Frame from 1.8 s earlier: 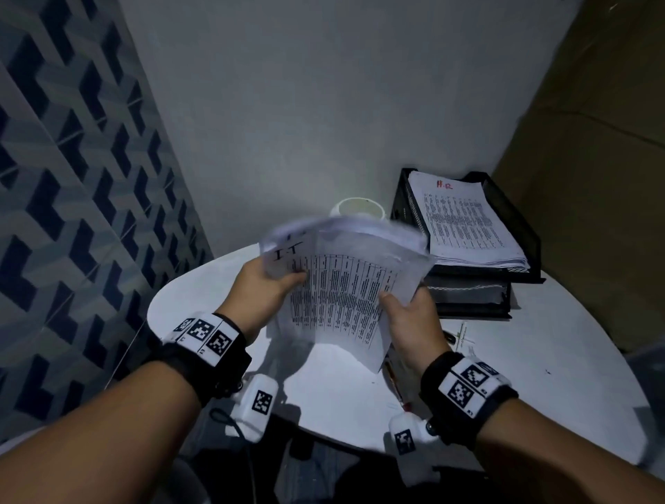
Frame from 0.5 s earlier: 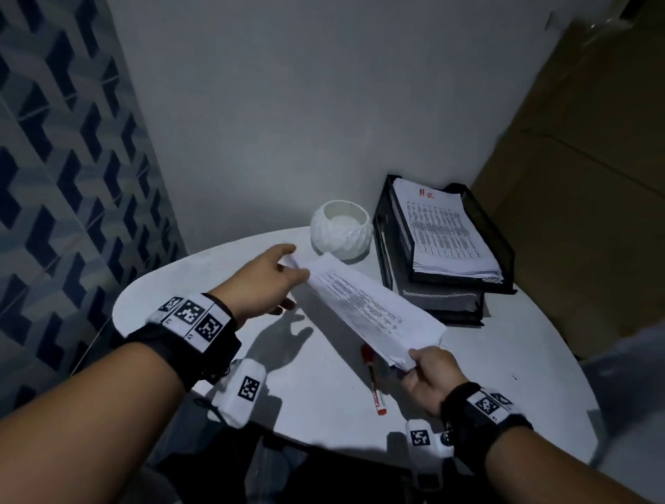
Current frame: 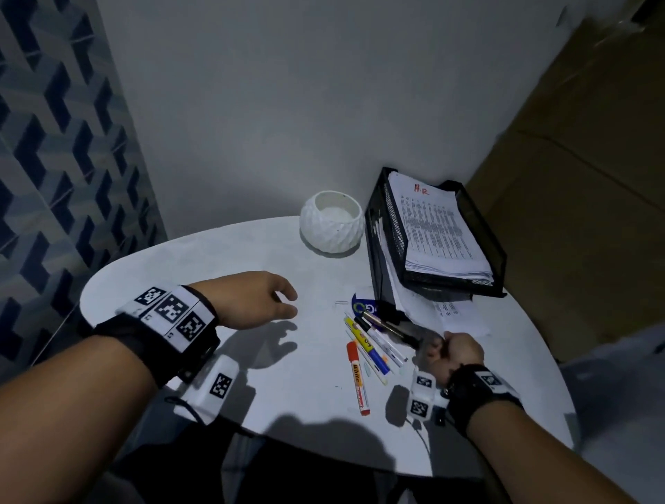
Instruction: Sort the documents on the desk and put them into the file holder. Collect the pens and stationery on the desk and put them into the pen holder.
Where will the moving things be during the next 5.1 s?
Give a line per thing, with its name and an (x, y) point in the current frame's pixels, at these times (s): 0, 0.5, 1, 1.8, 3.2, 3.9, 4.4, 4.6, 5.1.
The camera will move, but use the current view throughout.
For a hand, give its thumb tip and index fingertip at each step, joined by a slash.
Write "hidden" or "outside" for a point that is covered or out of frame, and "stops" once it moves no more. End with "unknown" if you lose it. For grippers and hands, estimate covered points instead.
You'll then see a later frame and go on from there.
stack of printed papers marked IT: (431, 306) (420, 292) (420, 295) (421, 300) stops
round white faceted pen holder: (332, 222) (332, 222) (332, 222) (312, 237) (283, 284) (283, 303) (306, 349) (292, 353) (278, 342)
yellow highlighter and blue-capped pen bunch: (365, 343) (365, 343) hidden hidden (355, 331) (378, 331) (318, 289) (307, 321) hidden
left hand: (298, 307)/(298, 297) (290, 304)/(288, 294) (272, 266)/(272, 263) (262, 267)/(263, 261) (291, 318)/(268, 306) (283, 333)/(270, 318) (286, 359)/(282, 348) (281, 362)/(278, 349) (277, 351)/(274, 337)
right hand: (441, 342)/(444, 339) (436, 303)/(431, 304) (348, 253)/(346, 246) (334, 270)/(338, 267) (367, 349)/(362, 339) (388, 357)/(393, 351) (332, 302)/(338, 297) (321, 328)/(326, 321) (305, 299)/(297, 282)

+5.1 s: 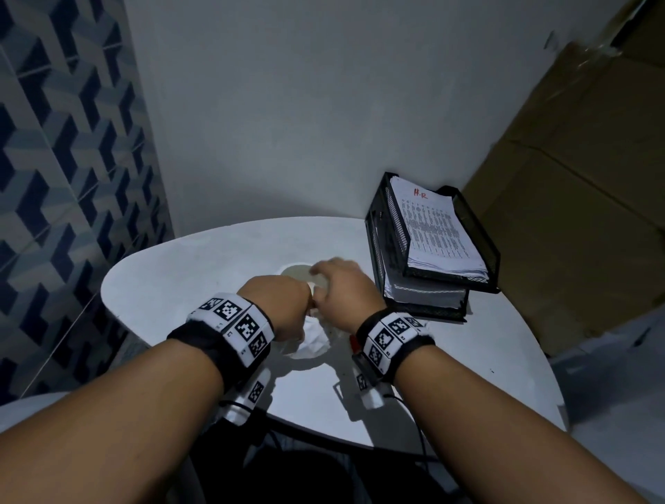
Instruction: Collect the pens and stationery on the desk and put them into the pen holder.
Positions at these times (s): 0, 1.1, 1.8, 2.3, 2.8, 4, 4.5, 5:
round white faceted pen holder: (306, 316) (310, 308) (312, 313) (313, 321) (313, 316) (312, 318) (313, 320) (304, 334)
red-capped marker and gold pen bunch: hidden (396, 320) (374, 275) (323, 293) hidden hidden hidden hidden
thin white pens with orange ends: (367, 341) (367, 341) (367, 341) (367, 341) (367, 341) (372, 326) (378, 301) (351, 303)
left hand: (294, 335)/(292, 322) (290, 334)/(286, 322) (295, 337)/(292, 325) (294, 343)/(295, 330) (291, 342)/(291, 329) (297, 339)/(295, 324) (296, 339)/(294, 327) (283, 347)/(286, 337)
right hand: (319, 287)/(312, 273) (403, 333)/(407, 334) (379, 286)/(379, 281) (325, 308)/(326, 292) (352, 281)/(341, 282) (382, 343)/(377, 336) (382, 312)/(386, 314) (320, 327)/(292, 303)

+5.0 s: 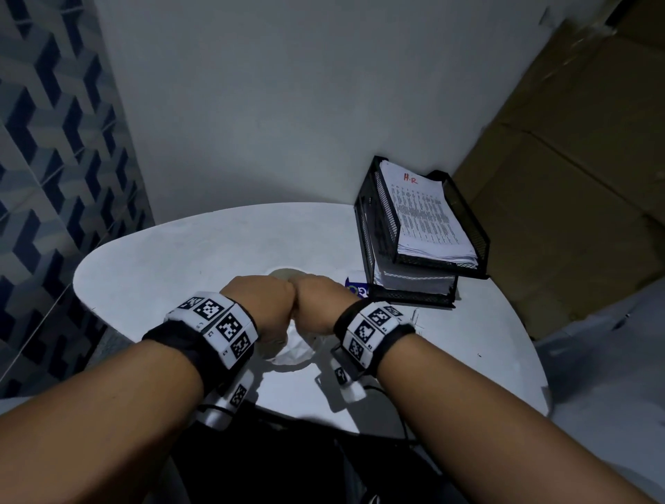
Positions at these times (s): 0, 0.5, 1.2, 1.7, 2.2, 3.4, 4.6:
round white faceted pen holder: (291, 324) (300, 305) (298, 308) (299, 308) (304, 315) (304, 302) (300, 320)
thin white pens with orange ends: (339, 291) (303, 295) (303, 295) (303, 295) hidden hidden hidden
bunch of white pens: hidden (375, 305) (375, 295) (396, 316) (315, 277) (310, 289) (310, 289)
left hand: (269, 338)/(272, 328) (277, 329)/(277, 312) (282, 327)/(274, 315) (282, 327)/(277, 317) (282, 333)/(281, 320) (281, 325)/(276, 315) (282, 335)/(281, 318)
right hand: (308, 317)/(278, 292) (387, 302)/(381, 302) (384, 313)/(377, 309) (406, 339)/(412, 342) (333, 286)/(331, 285) (396, 321)/(393, 311) (311, 303)/(318, 309)

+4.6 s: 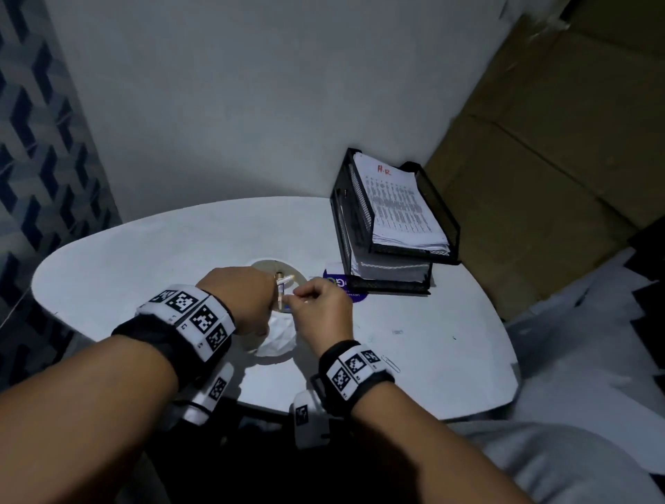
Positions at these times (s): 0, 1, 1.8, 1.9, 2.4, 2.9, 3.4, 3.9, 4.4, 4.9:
right hand: (287, 295)/(294, 301) (387, 362)/(385, 363) (333, 382)/(335, 383) (330, 365)/(334, 366) (295, 274)/(277, 276) (343, 337)/(344, 337) (335, 324)/(329, 326) (330, 321)/(332, 324) (293, 269)/(293, 275) (364, 302)/(356, 301)

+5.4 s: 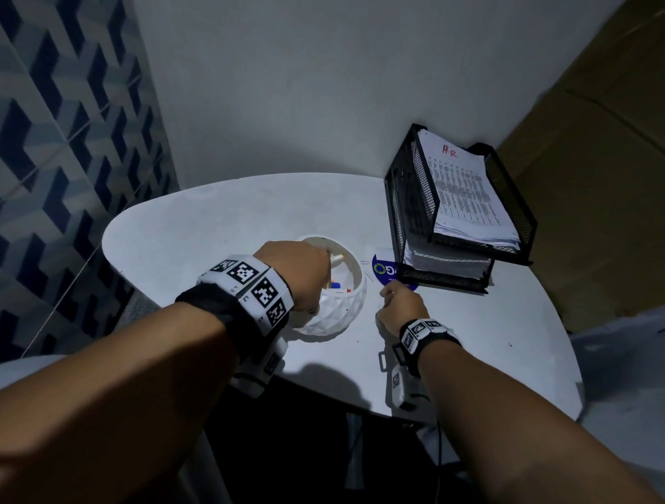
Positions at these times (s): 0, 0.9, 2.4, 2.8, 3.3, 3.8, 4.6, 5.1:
round white faceted pen holder: (331, 287) (328, 288) (332, 294) (332, 295) (335, 296) (334, 296) (335, 299) (341, 302)
left hand: (316, 302)/(316, 288) (314, 304)/(309, 293) (314, 310)/(310, 297) (317, 310)/(316, 297) (319, 311)/(321, 297) (319, 309)/(321, 298) (320, 315)/(318, 301) (324, 316)/(321, 301)
right hand: (386, 315)/(381, 298) (398, 323)/(398, 328) (415, 331)/(422, 331) (420, 340)/(408, 331) (421, 343)/(411, 331) (422, 331)/(418, 330) (413, 357)/(415, 361) (362, 265)/(363, 272)

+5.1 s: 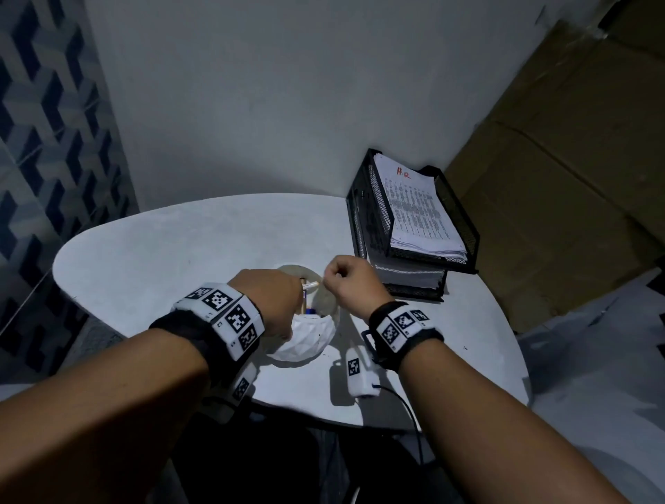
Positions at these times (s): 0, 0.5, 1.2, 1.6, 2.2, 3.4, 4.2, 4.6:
round white faceted pen holder: (304, 316) (307, 306) (305, 310) (301, 314) (305, 301) (301, 304) stops
small paper clip: hidden hidden (379, 339) (314, 281) hidden hidden hidden hidden
right hand: (325, 280)/(325, 286) (412, 337)/(407, 324) (381, 348)/(379, 347) (316, 284)/(316, 278) (411, 322)/(425, 318) (400, 354)/(399, 352) (391, 360)/(385, 355) (399, 366)/(393, 356)

